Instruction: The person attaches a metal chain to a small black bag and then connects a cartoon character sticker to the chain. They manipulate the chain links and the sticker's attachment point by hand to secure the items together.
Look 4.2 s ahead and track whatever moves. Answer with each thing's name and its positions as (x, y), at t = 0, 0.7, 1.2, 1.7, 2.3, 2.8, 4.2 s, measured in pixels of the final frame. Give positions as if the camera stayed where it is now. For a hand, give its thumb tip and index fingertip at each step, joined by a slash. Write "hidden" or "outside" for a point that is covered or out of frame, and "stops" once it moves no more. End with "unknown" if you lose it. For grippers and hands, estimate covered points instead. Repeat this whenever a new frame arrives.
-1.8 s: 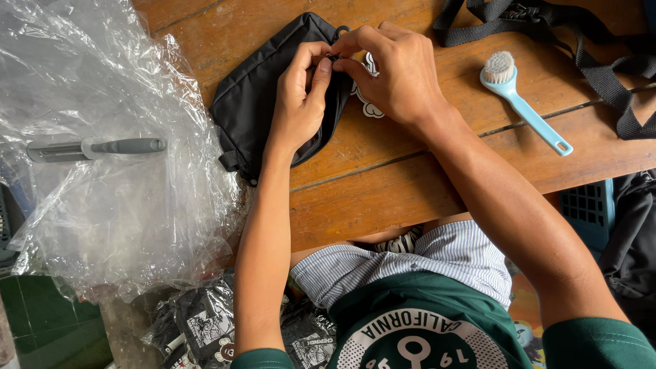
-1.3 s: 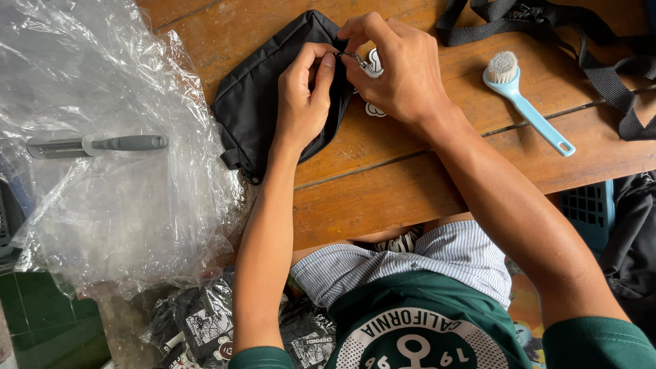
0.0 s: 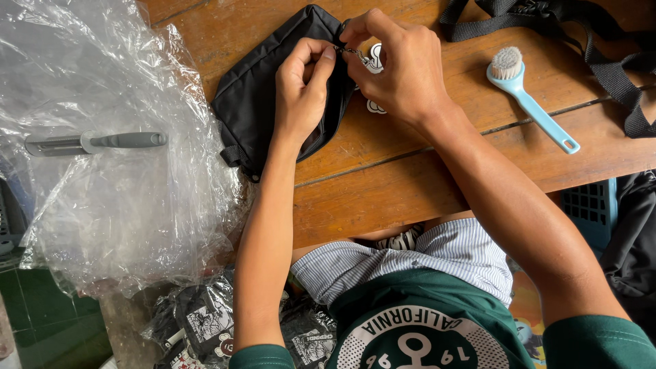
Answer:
right hand: (353, 57)/(350, 37) (351, 60)/(350, 35) (351, 60)/(350, 36) (348, 54)/(346, 42) (350, 52)/(352, 47) (357, 55)/(348, 46) (369, 62)/(356, 55)

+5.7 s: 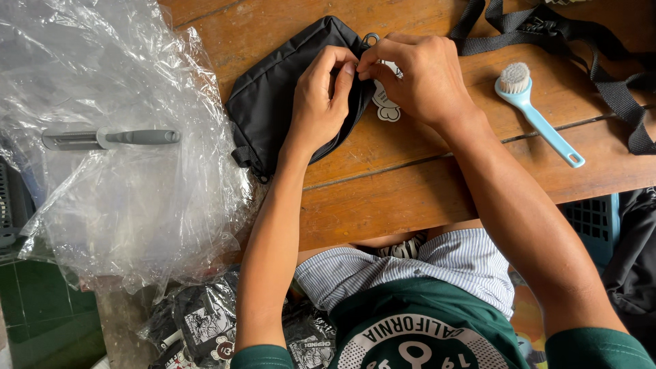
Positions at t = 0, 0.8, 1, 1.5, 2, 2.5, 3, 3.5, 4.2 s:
small metal chain: (357, 69) (351, 60) (351, 59) (355, 65) (357, 65) (358, 63) (352, 63) (362, 55) (375, 28)
left hand: (349, 64)/(356, 68) (333, 58)/(337, 60) (337, 59)/(343, 58) (343, 60)/(343, 67) (351, 66)/(350, 72) (349, 66)/(351, 68) (342, 63)/(341, 62) (347, 52)/(358, 54) (354, 62)/(362, 48)
right hand: (374, 65)/(363, 66) (367, 65)/(365, 63) (367, 65)/(367, 61) (366, 65)/(366, 62) (373, 64)/(367, 60) (369, 63)/(368, 60) (364, 65)/(365, 60) (368, 63)/(363, 49) (370, 41)/(374, 41)

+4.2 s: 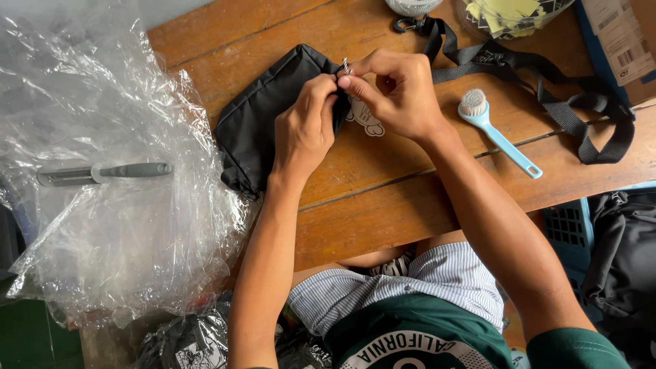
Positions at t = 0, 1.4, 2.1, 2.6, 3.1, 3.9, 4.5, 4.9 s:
cartoon character sticker tag: (364, 111) (360, 124) (303, 70) (315, 68) (322, 57) (357, 61) (328, 56) (335, 58)
small metal chain: (345, 68) (362, 62) (347, 71) (332, 87) (333, 85) (328, 94) (324, 94) (325, 101)
left hand: (330, 96)/(335, 84) (344, 118)/(351, 104) (290, 82)/(316, 75) (335, 96)/(328, 65) (332, 95)/(331, 77) (327, 95)/(311, 64) (330, 95)/(310, 87) (335, 99)/(316, 73)
right hand: (342, 78)/(346, 78) (353, 71)/(358, 80) (345, 77)/(353, 78) (337, 96)/(338, 92) (338, 90)/(332, 92) (339, 92)/(338, 87) (342, 90)/(328, 91) (340, 90)/(324, 87)

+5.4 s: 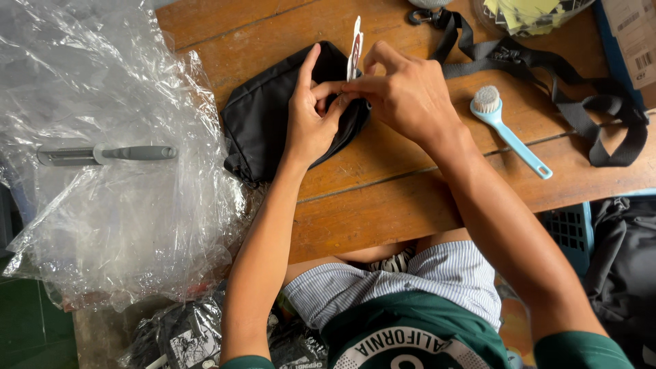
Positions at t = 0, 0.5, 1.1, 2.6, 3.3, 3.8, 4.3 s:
small black zip bag: (282, 111) (282, 111) (282, 111) (282, 111) (282, 111) (301, 102) (297, 108)
cartoon character sticker tag: (356, 51) (362, 47) (373, 47) (389, 71) (395, 77) (402, 96) (404, 97)
small metal chain: (342, 91) (349, 88) (358, 92) (375, 90) (380, 93) stops
left hand: (353, 95)/(316, 46) (349, 94)/(291, 49) (359, 97)/(302, 46) (371, 96)/(351, 64) (373, 97)/(364, 89) (369, 95)/(372, 94) (371, 95)/(373, 101)
right hand: (357, 84)/(335, 81) (368, 79)/(352, 79) (372, 75)/(356, 85) (387, 91)/(374, 86) (389, 94)/(383, 85) (385, 96)/(378, 93) (386, 100)/(382, 98)

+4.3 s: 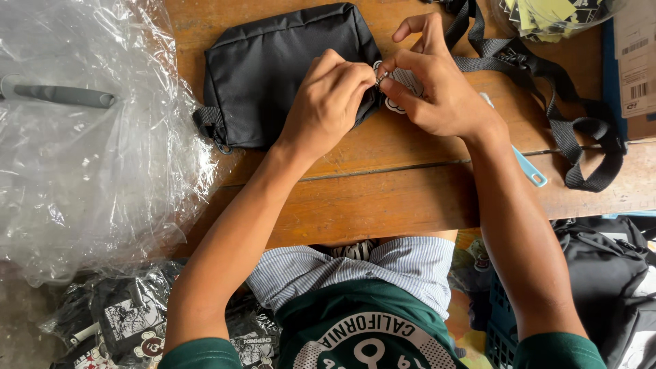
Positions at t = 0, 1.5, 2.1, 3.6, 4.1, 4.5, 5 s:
cartoon character sticker tag: (403, 84) (398, 79) (397, 77) (392, 75) (394, 76) (395, 78) (398, 81)
left hand: (368, 76)/(370, 82) (367, 75)/(368, 76) (367, 77)/(368, 80) (371, 85)/(359, 65) (369, 82)/(363, 70) (370, 83)/(369, 65) (367, 91)/(371, 63)
right hand: (384, 84)/(379, 80) (377, 73)/(380, 75) (377, 71)/(374, 59) (378, 79)/(374, 50) (376, 76)/(375, 52) (379, 77)/(376, 59) (393, 84)/(379, 69)

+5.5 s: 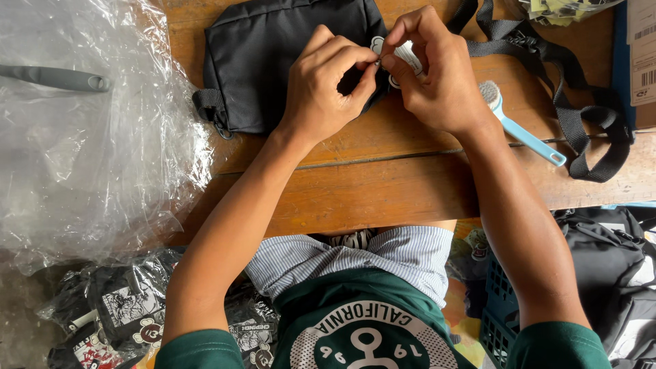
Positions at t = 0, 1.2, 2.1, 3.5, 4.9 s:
small black zip bag: (283, 64) (284, 66) (290, 69) (290, 72) (299, 74)
cartoon character sticker tag: (403, 59) (408, 63) (410, 67) (409, 62) (414, 67)
small metal chain: (379, 62) (378, 66) (388, 80) (381, 70) (388, 72)
left hand: (373, 59)/(373, 64) (371, 63)/(368, 69) (377, 76)/(375, 82) (375, 73)/(375, 77) (384, 73)/(380, 77)
right hand: (387, 56)/(394, 44) (386, 59)/(388, 59) (392, 76)/(384, 74) (391, 65)/(387, 70) (399, 68)/(395, 71)

